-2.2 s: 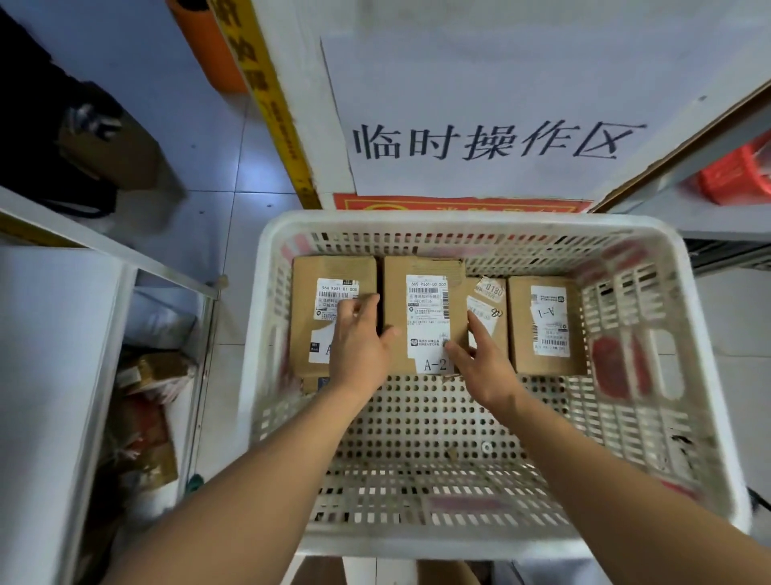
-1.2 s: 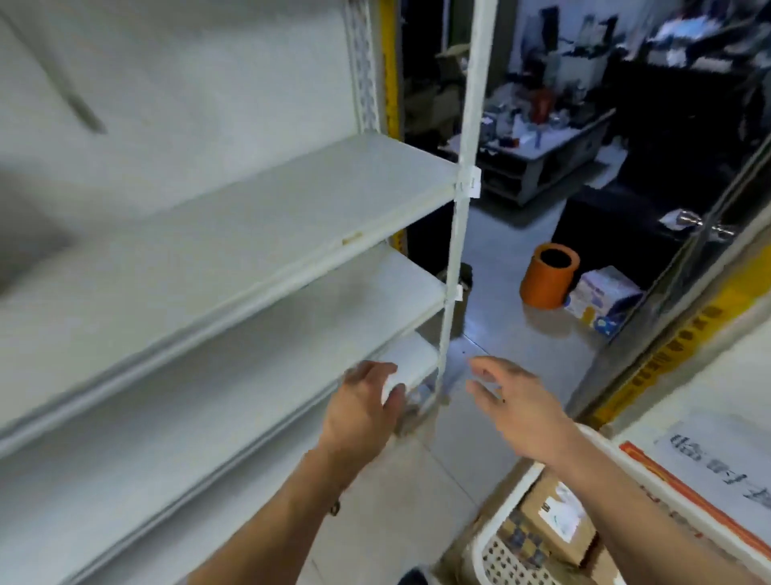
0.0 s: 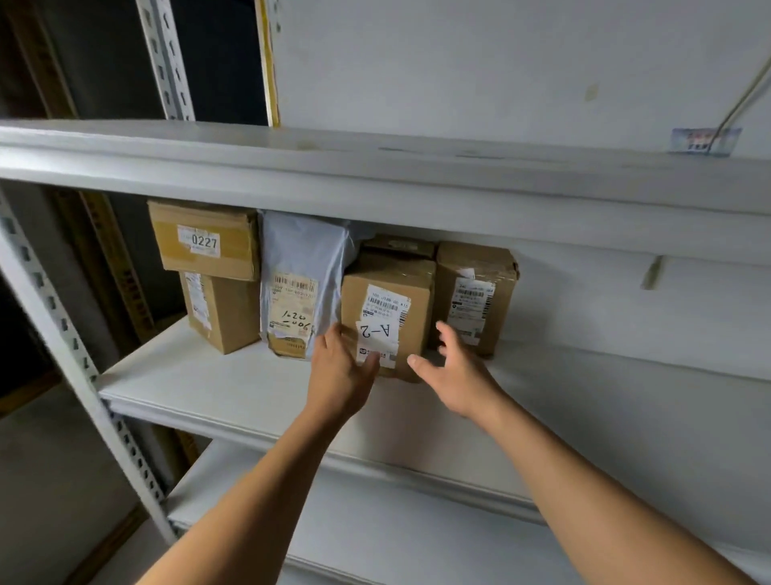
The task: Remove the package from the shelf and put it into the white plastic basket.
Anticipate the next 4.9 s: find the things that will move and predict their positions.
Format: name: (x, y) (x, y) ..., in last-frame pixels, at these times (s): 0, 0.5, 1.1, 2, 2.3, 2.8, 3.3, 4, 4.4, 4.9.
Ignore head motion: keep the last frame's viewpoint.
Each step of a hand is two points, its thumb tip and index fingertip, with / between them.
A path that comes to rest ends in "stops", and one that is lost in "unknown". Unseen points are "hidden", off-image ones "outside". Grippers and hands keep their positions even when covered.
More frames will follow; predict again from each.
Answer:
cardboard box with upside-down A-2 label: (387, 316) (400, 329) (680, 442) hidden hidden hidden hidden hidden hidden hidden
left hand: (376, 356)/(350, 333) (378, 344)/(363, 323) (613, 437)/(624, 401) unknown
right hand: (409, 355)/(439, 318) (425, 345)/(429, 339) (746, 504)/(761, 454) unknown

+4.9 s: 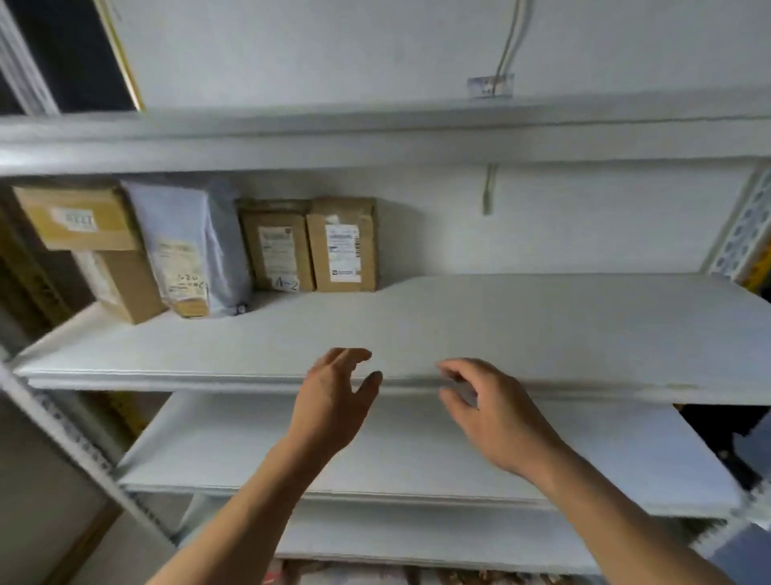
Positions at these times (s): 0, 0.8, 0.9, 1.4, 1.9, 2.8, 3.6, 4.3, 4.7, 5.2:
cardboard box with white shipping label and torn tape: (343, 245) (343, 245) (355, 258) (363, 263) (396, 258) outside hidden hidden hidden hidden
left hand: (379, 376)/(370, 355) (333, 271)/(311, 255) (332, 270)/(310, 255) (328, 264)/(324, 256) (348, 258)/(352, 237) outside outside outside outside outside
right hand: (444, 392)/(439, 368) (362, 265)/(388, 240) (361, 265)/(384, 238) (379, 251)/(375, 258) (408, 252)/(412, 237) outside unknown

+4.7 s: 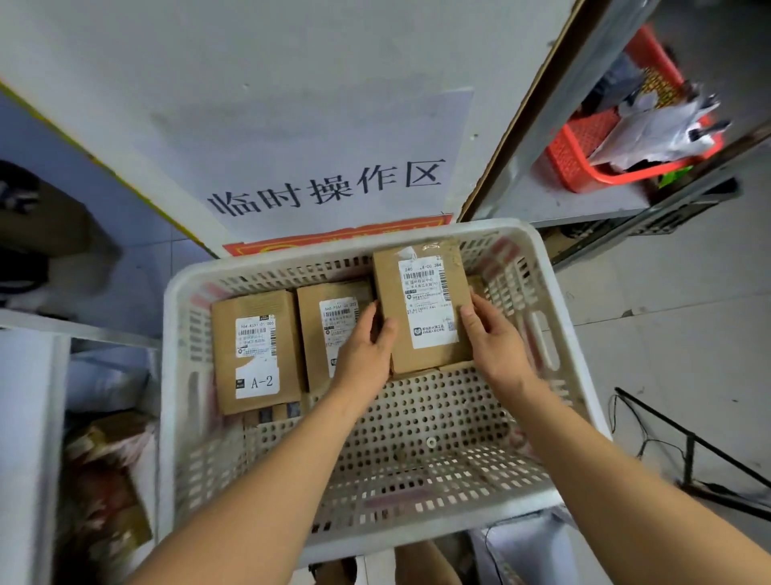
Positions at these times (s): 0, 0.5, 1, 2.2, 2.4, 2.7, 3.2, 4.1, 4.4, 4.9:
cardboard box with white shipping label and torn tape: (424, 305) (395, 310) stops
left hand: (395, 314)/(375, 296) (156, 421)/(174, 385) unknown
right hand: (461, 305)/(468, 291) (286, 402)/(306, 349) unknown

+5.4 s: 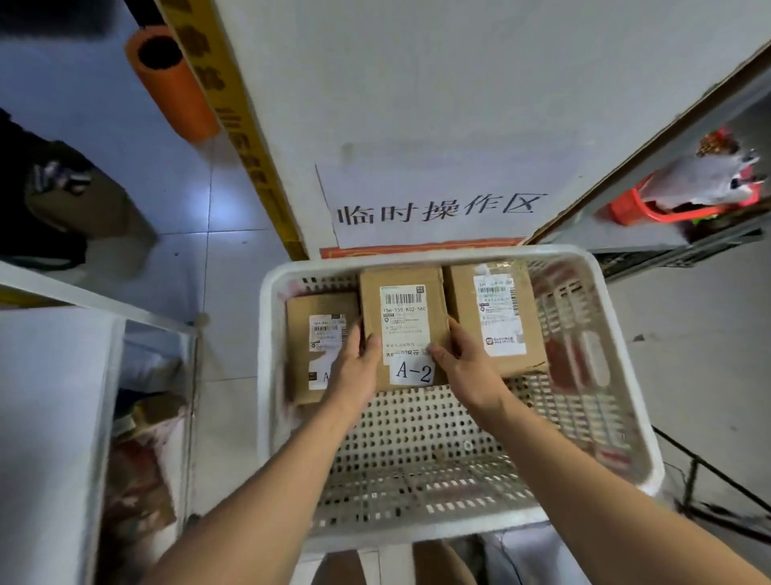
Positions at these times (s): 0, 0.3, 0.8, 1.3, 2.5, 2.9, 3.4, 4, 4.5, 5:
left hand: (376, 329)/(359, 315) (384, 327)/(366, 312) (360, 338)/(355, 321) outside unknown
right hand: (435, 348)/(432, 325) (437, 339)/(445, 320) (438, 330)/(441, 301) outside unknown

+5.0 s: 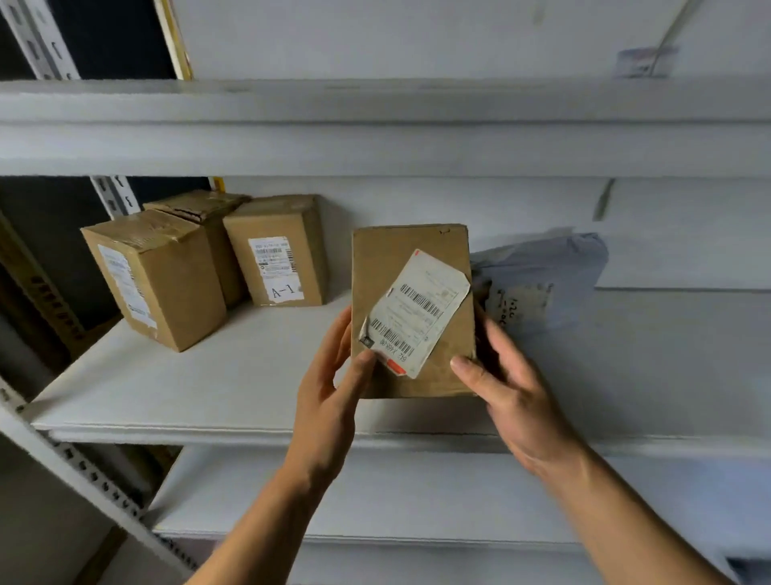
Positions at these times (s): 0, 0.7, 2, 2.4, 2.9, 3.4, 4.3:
cardboard box with yellow tape and 0227 sticker: (412, 310) outside hidden hidden hidden hidden hidden
left hand: (372, 349)/(357, 306) (704, 489)/(717, 425) unknown
right hand: (453, 359)/(460, 302) outside unknown

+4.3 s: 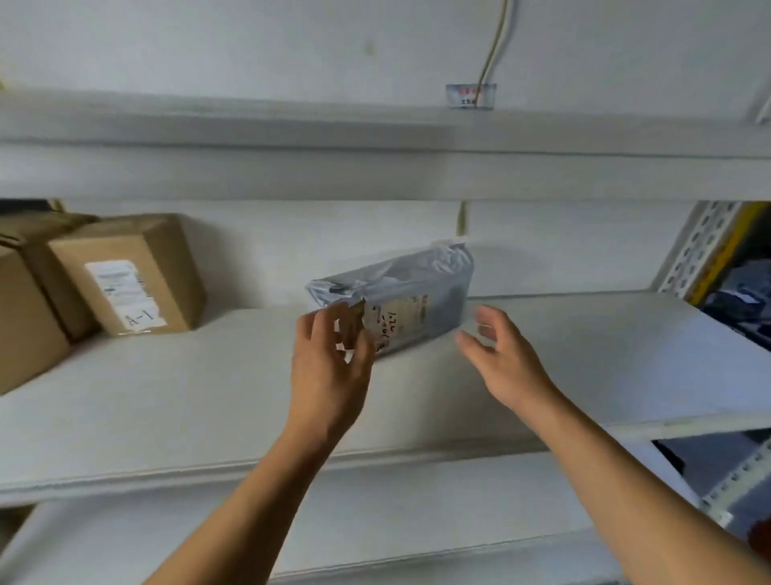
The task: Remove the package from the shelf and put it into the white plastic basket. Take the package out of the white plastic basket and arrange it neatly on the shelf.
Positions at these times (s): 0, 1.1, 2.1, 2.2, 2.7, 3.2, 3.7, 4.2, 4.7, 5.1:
grey plastic mailer package: (398, 299) (450, 315) outside outside hidden outside outside outside outside outside
left hand: (368, 329)/(350, 302) (418, 326)/(398, 317) outside outside unknown
right hand: (458, 335)/(467, 312) (472, 314)/(469, 304) unknown

